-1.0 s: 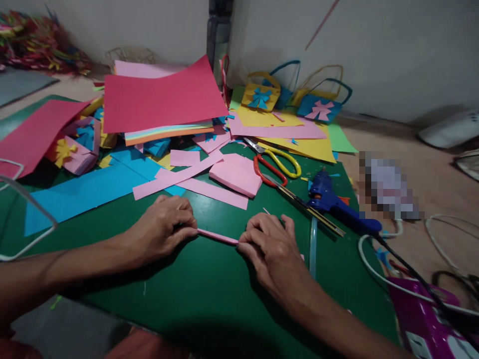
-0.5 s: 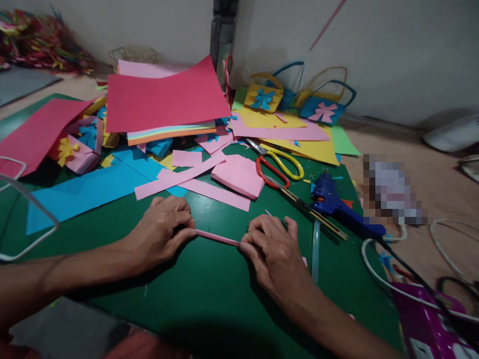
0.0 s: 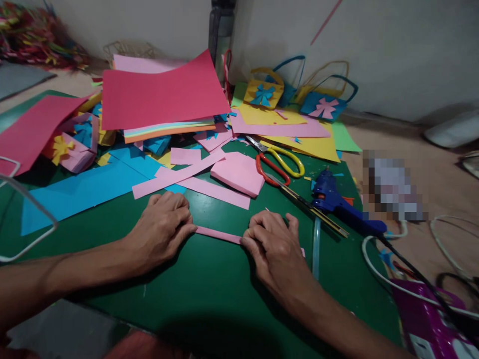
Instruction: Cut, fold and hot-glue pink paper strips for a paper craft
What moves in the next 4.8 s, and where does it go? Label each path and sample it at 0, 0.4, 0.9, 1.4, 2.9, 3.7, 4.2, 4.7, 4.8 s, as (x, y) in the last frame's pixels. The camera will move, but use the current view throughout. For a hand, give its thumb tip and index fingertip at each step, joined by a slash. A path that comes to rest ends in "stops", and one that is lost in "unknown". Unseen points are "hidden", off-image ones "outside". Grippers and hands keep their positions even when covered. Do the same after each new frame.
narrow folded pink paper strip: (233, 238) (236, 241) (238, 243) (235, 242) (236, 241) (238, 242) (242, 243) (239, 242) (237, 241)
left hand: (194, 220)/(187, 229) (194, 223)/(186, 230) (193, 232)/(187, 240) (194, 227)/(185, 237) (189, 228)/(184, 236) (189, 226)/(192, 227) (211, 240)/(240, 239) (148, 234)/(185, 228) (141, 232)/(174, 223)

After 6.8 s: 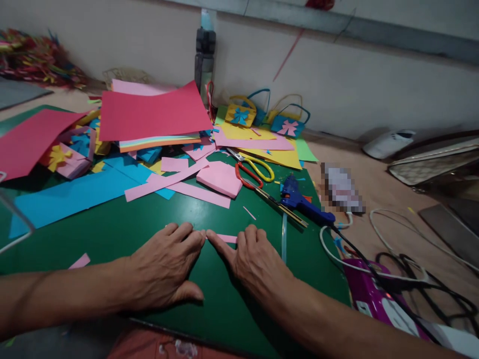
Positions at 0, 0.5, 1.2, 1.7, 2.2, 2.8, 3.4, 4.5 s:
narrow folded pink paper strip: (231, 239) (233, 241) (223, 238) (218, 239) (240, 240) (234, 230) (225, 226) (215, 222)
left hand: (207, 306)/(203, 243) (206, 298)/(202, 242) (184, 266)/(182, 229) (172, 246)/(166, 226) (222, 247)/(220, 235) (207, 221)/(202, 216) (215, 259)/(211, 221) (192, 244)/(190, 213)
right hand: (244, 252)/(213, 231) (271, 263)/(254, 245) (269, 256)/(257, 245) (271, 254)/(255, 241) (263, 246)/(257, 246) (259, 229)/(255, 232) (253, 243)/(239, 232) (248, 236)/(237, 224)

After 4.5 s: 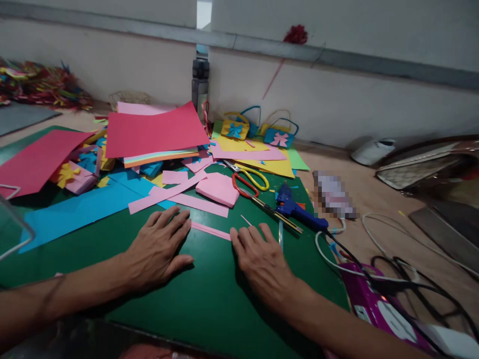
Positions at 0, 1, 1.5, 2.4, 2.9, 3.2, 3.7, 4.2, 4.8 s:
narrow folded pink paper strip: (214, 231) (224, 206) (215, 202) (211, 198) stops
wide pink paper strip: (191, 201) (191, 201) (191, 201) (219, 220) (226, 232) (237, 256) (229, 255) (233, 259) (238, 260)
flat pink paper strip: (168, 192) (168, 192) (168, 192) (173, 201) (180, 197) (163, 215) stops
left hand: (193, 254)/(191, 223) (192, 237)/(193, 232) (195, 213)/(198, 212) (204, 221)/(206, 224) (171, 196)/(182, 200) (209, 257)/(222, 245) (209, 257)/(207, 260) (200, 251)/(200, 259) (206, 246)/(200, 256)
right hand: (246, 244)/(235, 233) (263, 200)/(259, 206) (237, 201)/(235, 205) (230, 220)/(227, 228) (248, 234)/(256, 253) (238, 253)/(252, 272) (239, 259)/(240, 268) (245, 260)/(244, 272) (253, 262)/(252, 274)

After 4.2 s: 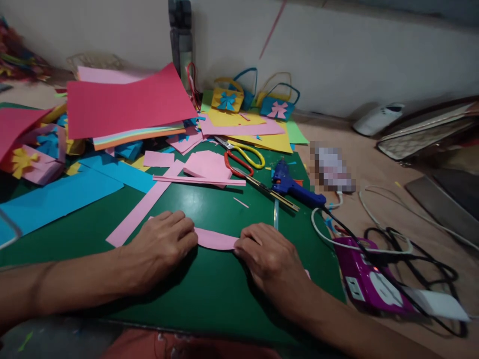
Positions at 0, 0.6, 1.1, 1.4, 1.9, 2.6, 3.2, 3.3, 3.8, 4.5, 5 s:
left hand: (190, 236)/(191, 244) (197, 232)/(191, 242) (202, 237)/(194, 241) (196, 236)/(196, 245) (196, 232)/(195, 243) (197, 231)/(194, 242) (198, 227)/(190, 239) (198, 226)/(189, 237) (197, 226)/(187, 235) (193, 236)/(219, 237) (195, 240)/(221, 240)
right hand: (239, 242)/(238, 253) (248, 243)/(246, 255) (249, 239)/(247, 251) (247, 239)/(244, 252) (238, 242)/(240, 249) (243, 239)/(242, 249) (245, 235)/(244, 249) (245, 235)/(244, 249) (244, 234)/(244, 249) (251, 235)/(248, 242) (248, 257)/(232, 241)

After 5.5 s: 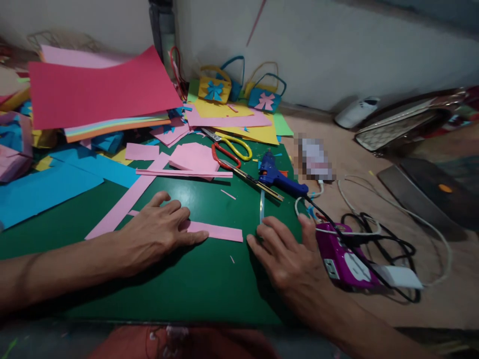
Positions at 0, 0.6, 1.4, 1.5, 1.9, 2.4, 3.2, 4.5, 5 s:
wide pink paper strip: (215, 231) (209, 230) (195, 227) (195, 226) (195, 226) (194, 226) (198, 226) (196, 225) (187, 224)
left hand: (183, 231)/(209, 233) (194, 230)/(205, 232) (166, 223)/(161, 233) (155, 222)/(149, 231) (148, 219)/(143, 231) (144, 218)/(139, 230) (155, 228)/(181, 223) (133, 229)/(143, 228) (152, 278)/(158, 228)
right hand: (266, 245)/(248, 236) (220, 227)/(219, 235) (210, 226)/(212, 234) (211, 225)/(213, 233) (211, 222)/(214, 234) (211, 221)/(215, 234) (211, 224)/(212, 232) (211, 221)/(212, 230) (207, 222)/(184, 220)

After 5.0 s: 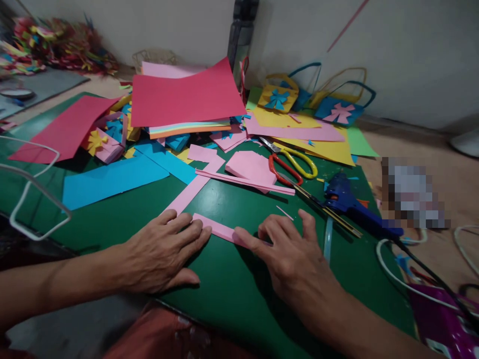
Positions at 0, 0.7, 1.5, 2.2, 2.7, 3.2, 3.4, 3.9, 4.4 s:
wide pink paper strip: (239, 237) (247, 240) (263, 250) (260, 247) (264, 247) (261, 249) (268, 253) (253, 249) (250, 248)
left hand: (203, 283)/(208, 232) (190, 249)/(180, 217) (224, 298)/(231, 247) (224, 310)/(232, 246) (249, 329)/(255, 250) (238, 321)/(242, 246) (234, 315)/(240, 246) (198, 276)/(204, 236) (187, 260)/(200, 233)
right hand: (261, 242)/(236, 233) (248, 252)/(227, 238) (274, 248)/(274, 258) (275, 245)/(259, 241) (274, 245)/(261, 231) (284, 273)/(267, 255) (321, 289)/(296, 268) (325, 293)/(304, 274) (345, 302)/(308, 278)

